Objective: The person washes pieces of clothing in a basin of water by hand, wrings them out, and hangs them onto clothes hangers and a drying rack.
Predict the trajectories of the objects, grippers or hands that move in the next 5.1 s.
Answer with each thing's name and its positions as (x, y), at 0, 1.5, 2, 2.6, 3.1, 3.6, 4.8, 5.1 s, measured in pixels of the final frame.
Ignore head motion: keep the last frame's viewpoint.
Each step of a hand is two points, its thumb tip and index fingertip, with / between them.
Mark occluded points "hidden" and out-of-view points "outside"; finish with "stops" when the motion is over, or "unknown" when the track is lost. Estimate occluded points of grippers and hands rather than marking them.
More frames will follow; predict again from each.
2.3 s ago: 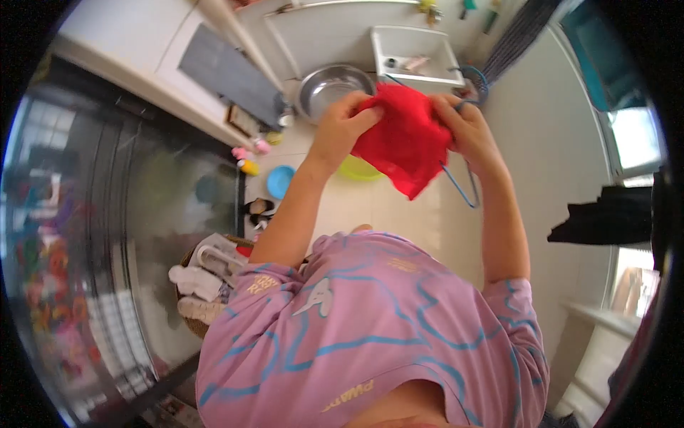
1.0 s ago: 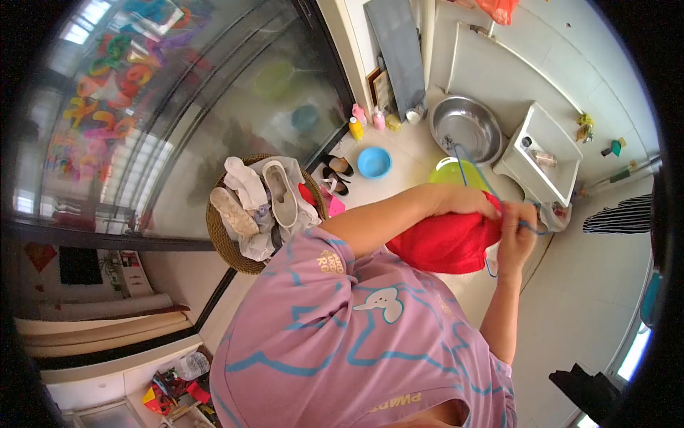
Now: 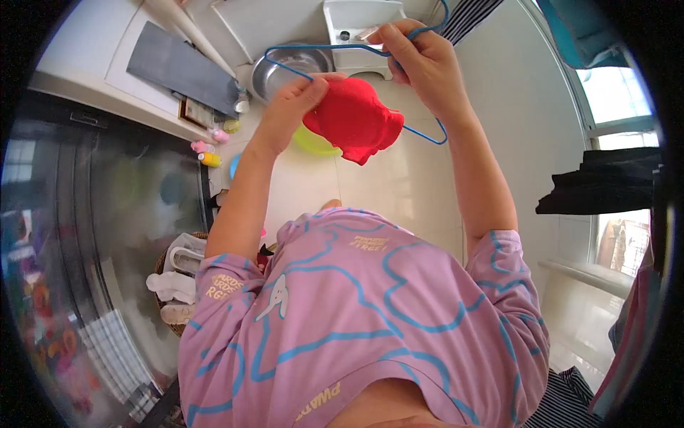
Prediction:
red underwear: (353, 118) (385, 41) hidden outside outside outside hidden hidden
thin blue wire hanger: (358, 48) outside hidden hidden hidden hidden hidden hidden
left hand: (329, 84)/(337, 75) (272, 91)/(281, 87) (232, 169)/(235, 170) (248, 164)/(249, 165) (249, 171)/(247, 171) (257, 207)/(259, 204) (287, 97)/(288, 88) (286, 95)/(285, 89)
right hand: (386, 31)/(373, 44) outside unknown

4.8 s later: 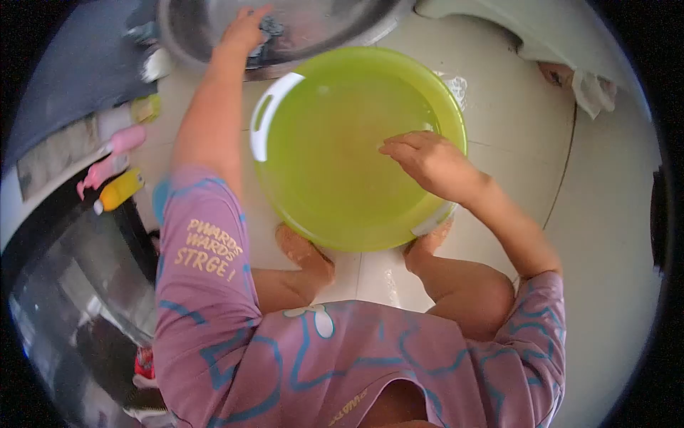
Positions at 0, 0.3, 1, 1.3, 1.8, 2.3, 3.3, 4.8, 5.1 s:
gray polka-dot socks: (267, 34) (259, 39) (345, 143) (346, 147) (351, 162) (373, 154) (354, 154) (358, 141) (376, 142)
left hand: (262, 33)/(267, 8) (252, 33)/(255, 14) (321, 136)/(316, 126) (331, 138)/(351, 130) (337, 131)/(357, 133) (351, 142)/(346, 137) (327, 139)/(359, 137) (316, 151)/(311, 149) (334, 151)/(378, 148)
right hand: (406, 155)/(394, 146) (414, 170)/(408, 161) (376, 129)/(382, 111) (357, 150)/(356, 145) (351, 163)/(361, 153) (366, 145)/(370, 142) (354, 174)/(357, 162) (380, 128)/(381, 117) (380, 191)/(372, 181)

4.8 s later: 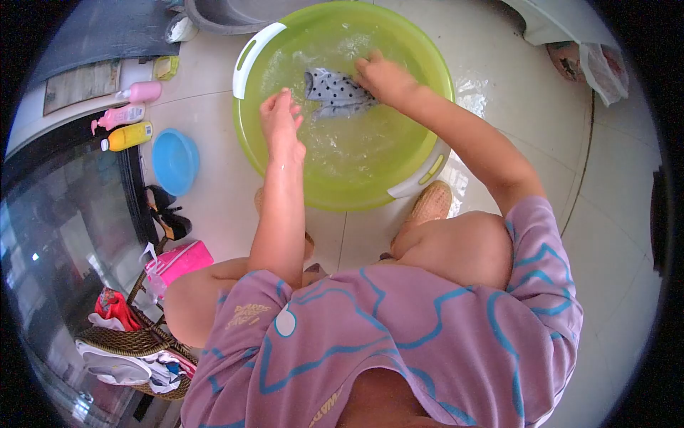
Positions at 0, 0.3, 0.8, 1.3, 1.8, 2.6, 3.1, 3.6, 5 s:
gray polka-dot socks: (337, 92) (340, 75) (347, 102) (330, 103) (350, 104) (364, 101) (325, 106) (350, 100) (332, 77)
left hand: (287, 90)/(289, 96) (302, 87)/(351, 93) (325, 90)/(335, 93) (314, 81)/(364, 97) (314, 79)/(362, 90) (377, 115)/(353, 108) (339, 77)/(322, 108) (340, 115)/(341, 113) (360, 88)/(354, 80)
right hand: (360, 81)/(363, 71) (339, 120)/(328, 105) (346, 70)/(359, 66) (344, 109)/(335, 98) (340, 73)/(340, 79) (341, 75)/(345, 66) (349, 114)/(304, 78) (355, 100)/(326, 67) (362, 84)/(329, 41)

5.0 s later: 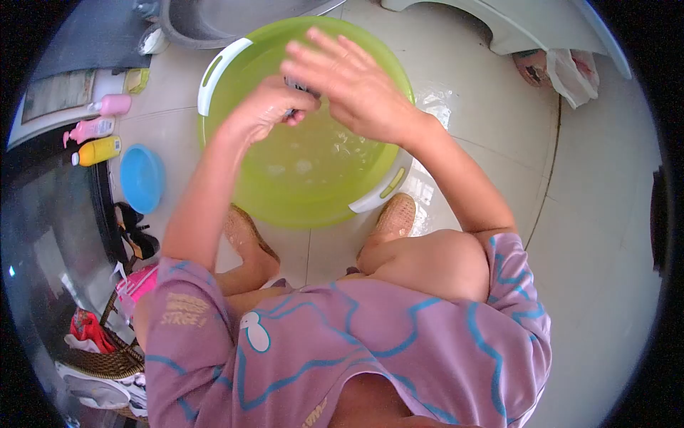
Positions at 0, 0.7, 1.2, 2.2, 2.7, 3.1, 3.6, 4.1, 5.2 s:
gray polka-dot socks: (294, 94) (275, 124) (301, 113) (272, 114) (293, 119) (296, 110) (295, 104) (210, 26) hidden
left hand: (321, 104)/(315, 97) (296, 131)/(280, 121) (289, 107)/(294, 92) (279, 145)/(254, 126) (289, 113)/(290, 100) (288, 101)/(296, 93) (288, 102)/(288, 92) (224, 60)/(213, 19) unknown
right hand: (322, 101)/(291, 58) (302, 94)/(297, 83) (297, 119)/(314, 114) (295, 118)/(295, 105) (298, 113)/(303, 109) (287, 122)/(291, 122) (269, 131)/(278, 127) (272, 100)/(285, 118) unknown

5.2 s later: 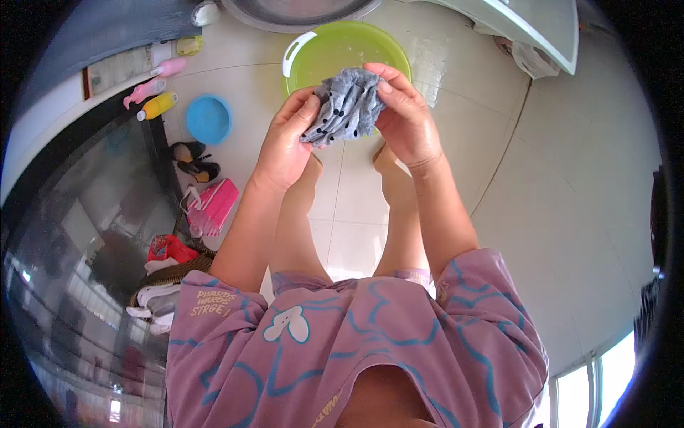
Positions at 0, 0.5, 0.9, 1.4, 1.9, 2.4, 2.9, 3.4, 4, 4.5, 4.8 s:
gray polka-dot socks: (344, 106) (348, 274) (394, 398) (422, 339) outside outside outside outside (374, 424) (382, 422) (380, 421)
left hand: (314, 104)/(323, 90) (301, 299)/(295, 191) (362, 393)/(381, 344) (296, 390)/(299, 377) outside/(422, 401) outside outside (377, 418)/(391, 411) (390, 400)/(386, 398) (408, 415)/(403, 408) (401, 402)/(395, 396)
right hand: (388, 77)/(366, 67) (418, 365)/(453, 232) outside/(404, 411) (464, 336)/(475, 330) outside outside outside outside outside outside outside

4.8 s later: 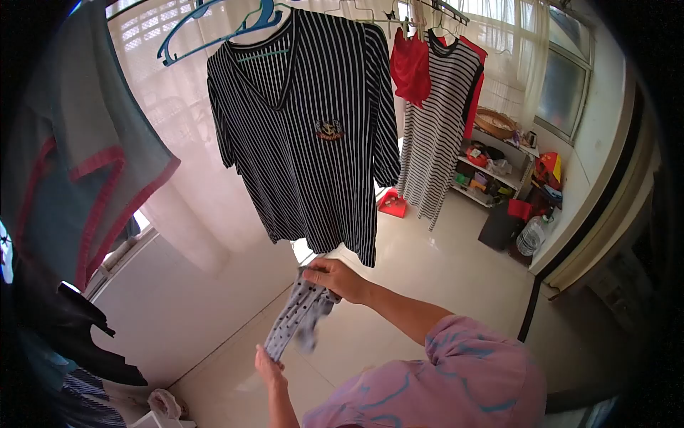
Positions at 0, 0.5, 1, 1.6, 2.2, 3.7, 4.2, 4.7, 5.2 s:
gray polka-dot socks: (299, 312) (349, 292) (393, 289) (376, 289) (317, 315) (282, 345) (284, 357) outside hidden
thick blue plastic hanger: (216, 24) (216, 24) (216, 24) (216, 24) hidden (208, 23) (159, 17) (273, 358) outside
left hand: (260, 347)/(271, 349) (346, 329)/(327, 298) (390, 298)/(383, 283) (371, 282)/(365, 281) (295, 300)/(291, 297) (268, 338)/(253, 325) (267, 343)/(255, 336) outside unknown
right hand: (305, 274)/(303, 280) (344, 326)/(346, 319) (391, 286)/(384, 282) (377, 273)/(356, 265) (306, 286)/(292, 281) outside/(251, 2) (287, 18)/(282, 28) (305, 294)/(296, 298) (240, 396)/(239, 399)

